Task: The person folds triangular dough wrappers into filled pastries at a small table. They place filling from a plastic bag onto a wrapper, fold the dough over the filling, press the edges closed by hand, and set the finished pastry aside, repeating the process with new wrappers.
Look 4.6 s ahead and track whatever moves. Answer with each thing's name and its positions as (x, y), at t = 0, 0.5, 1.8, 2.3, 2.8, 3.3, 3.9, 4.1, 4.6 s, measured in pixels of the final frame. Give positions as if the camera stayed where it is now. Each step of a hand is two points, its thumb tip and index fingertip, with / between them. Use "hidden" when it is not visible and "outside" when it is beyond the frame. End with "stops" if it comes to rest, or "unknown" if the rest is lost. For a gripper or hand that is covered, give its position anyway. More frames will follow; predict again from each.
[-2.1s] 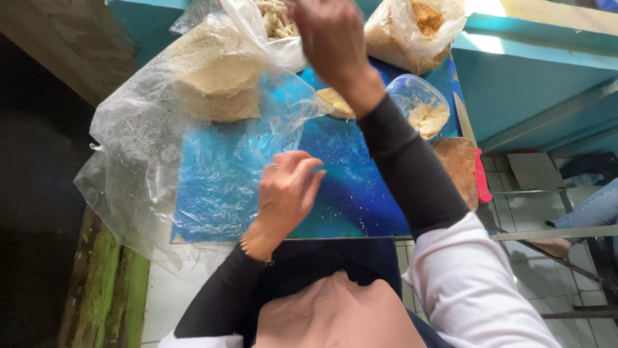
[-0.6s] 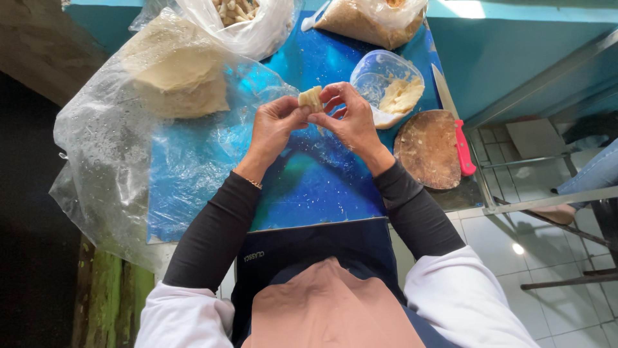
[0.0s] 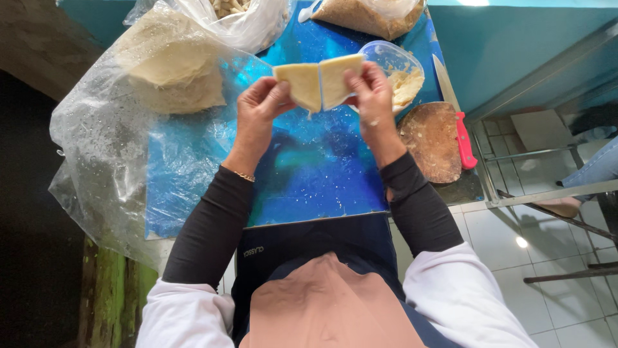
stack of triangular dough wrappers: (299, 84) (297, 81) (286, 83) stops
stack of triangular dough wrappers: (339, 78) (340, 78) (312, 104) (313, 108) (307, 106) (310, 107) (306, 100) (301, 93) (307, 105)
thin triangular dough wrapper: hidden hidden hidden hidden hidden hidden (367, 86) (339, 122) (318, 156)
left hand: (284, 85)/(289, 85) (291, 89)/(287, 76) (311, 104)/(307, 102) (310, 105)/(311, 106) (306, 104)/(304, 102) (314, 107)/(309, 105) (290, 93)/(291, 96) (292, 88)/(293, 93) (303, 98)/(302, 99)
right hand: (351, 72)/(350, 66) (338, 77)/(345, 68) (322, 103)/(320, 98) (321, 109)/(321, 101) (317, 116)/(317, 103) (322, 108)/(321, 104) (389, 75)/(383, 69) (349, 131)/(350, 130) (377, 126)/(381, 103)

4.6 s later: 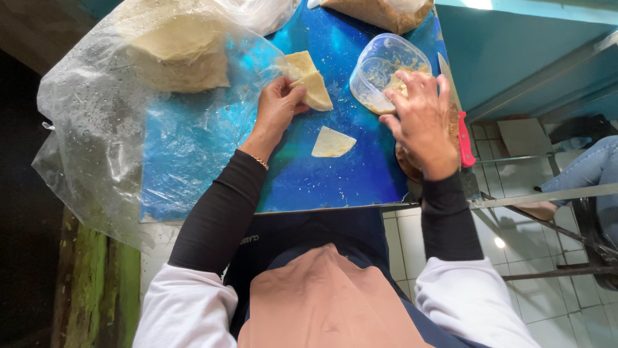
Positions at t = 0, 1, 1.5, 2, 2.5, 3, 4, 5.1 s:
small cream plastic spoon: hidden hidden hidden hidden hidden hidden (414, 5) (339, 141)
left hand: (305, 86)/(304, 88) (302, 171)/(314, 164) (305, 172)/(312, 166) (304, 180)/(313, 171) (304, 200)/(312, 187) (303, 204)/(310, 191) (305, 192)/(314, 178) (311, 162)/(322, 149)
right hand: (380, 120)/(386, 97) (353, 139)/(328, 128) (347, 144)/(323, 135) (406, 12)/outside (407, 2)/outside (405, 19)/(412, 7) (438, 7)/(430, 11) (355, 140)/(351, 134)

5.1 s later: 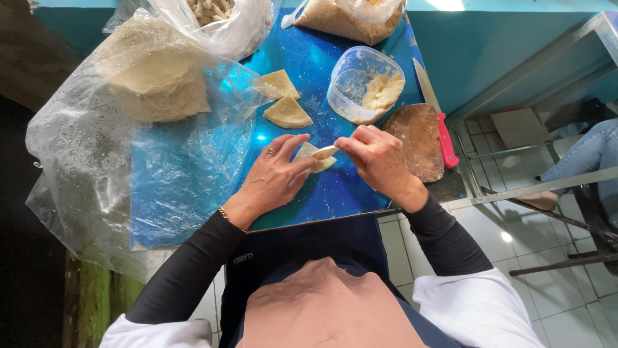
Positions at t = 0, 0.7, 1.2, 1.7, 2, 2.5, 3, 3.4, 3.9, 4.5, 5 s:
thin triangular dough wrapper: (317, 159) (317, 159) (317, 159) (317, 159) (312, 159) (312, 160) (314, 160) (311, 161) (308, 156) (305, 154) (305, 152)
small cream plastic spoon: (327, 152) (339, 150) outside hidden hidden hidden hidden hidden hidden hidden hidden
left hand: (302, 175)/(311, 160) (306, 178)/(314, 162) (317, 190)/(317, 169) (299, 180)/(294, 174) (297, 169)/(290, 167) (304, 169)/(299, 158) (303, 169)/(302, 162) (305, 171)/(306, 161) (312, 174)/(312, 167) (304, 162)/(303, 160) (307, 161)/(304, 157)
right hand: (342, 149)/(338, 144) (358, 148)/(354, 142) outside (363, 119)/(363, 117) (330, 162)/(336, 159) (328, 163)/(331, 149) (333, 167)/(339, 159) (329, 159)/(333, 153) (322, 176)/(322, 157) (313, 160)/(315, 155) (314, 161)/(315, 157)

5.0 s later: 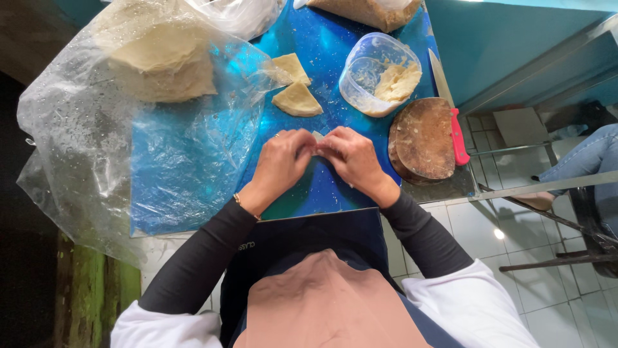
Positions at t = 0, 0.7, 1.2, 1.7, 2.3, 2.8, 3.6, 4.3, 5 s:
thin triangular dough wrapper: (317, 141) (314, 139) (311, 138) (312, 143) (316, 128) hidden hidden hidden hidden
thin triangular dough wrapper: hidden hidden hidden hidden hidden hidden hidden (327, 121) (326, 167)
left hand: (313, 149)/(310, 146) (313, 144)/(309, 140) (314, 141)/(308, 140) (314, 147)/(309, 143) (313, 124)/(309, 125) (298, 128)/(299, 125) (275, 114)/(281, 99) (283, 120)/(293, 101) (305, 175)/(308, 173)
right hand: (320, 150)/(321, 146) (321, 143)/(322, 139) (321, 138)/(322, 135) (324, 144)/(325, 140) (320, 132)/(315, 116) outside (298, 92)/(302, 90) (345, 135)/(335, 128) (388, 118)/(384, 97)

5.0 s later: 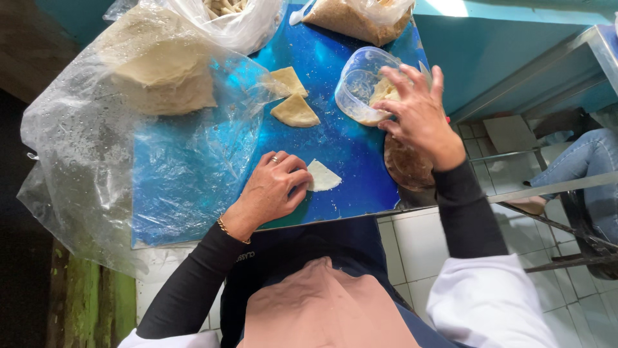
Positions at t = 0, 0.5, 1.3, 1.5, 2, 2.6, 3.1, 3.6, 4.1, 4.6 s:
small cream plastic spoon: hidden hidden hidden hidden hidden hidden (390, 11) (334, 161) (325, 169) (321, 170)
left hand: (303, 186)/(306, 184) (305, 187)/(308, 183) (305, 189)/(308, 183) (305, 191)/(307, 187) (308, 207)/(310, 200) (305, 212)/(303, 204) (294, 215)/(298, 201) (295, 202)/(297, 192) (298, 199)/(312, 176) (296, 203)/(303, 188)
right hand: (381, 129)/(377, 109) (374, 124)/(378, 107) (345, 166)/(319, 163) (362, 157)/(341, 159) (417, 74)/(411, 57) outside/(394, 1) (418, 9)/(413, 12) (361, 145)/(355, 145) (343, 159)/(339, 155) (342, 157)/(338, 154)

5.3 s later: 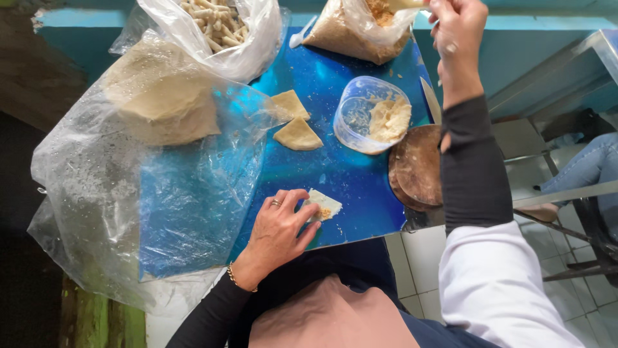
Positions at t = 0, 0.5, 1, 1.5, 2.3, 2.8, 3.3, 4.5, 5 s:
thin triangular dough wrapper: (323, 205) (323, 205) (317, 203) (316, 203) (312, 196) (310, 195) (312, 194) (312, 184) (325, 111)
left hand: (316, 224)/(315, 210) (308, 219)/(307, 207) (297, 208)/(291, 206) (306, 209)/(299, 203) (306, 205)/(303, 201) (303, 192)/(298, 185) (307, 198)/(303, 196) (301, 187)/(303, 180) (293, 142)/(296, 147)
right hand: outside/(427, 4) (383, 22)/(384, 24) (329, 197)/(332, 193) (325, 201)/(329, 185) (314, 205)/(314, 198) (318, 206)/(316, 198) (315, 192)/(316, 187) (318, 191)/(311, 178) (337, 108)/(337, 103)

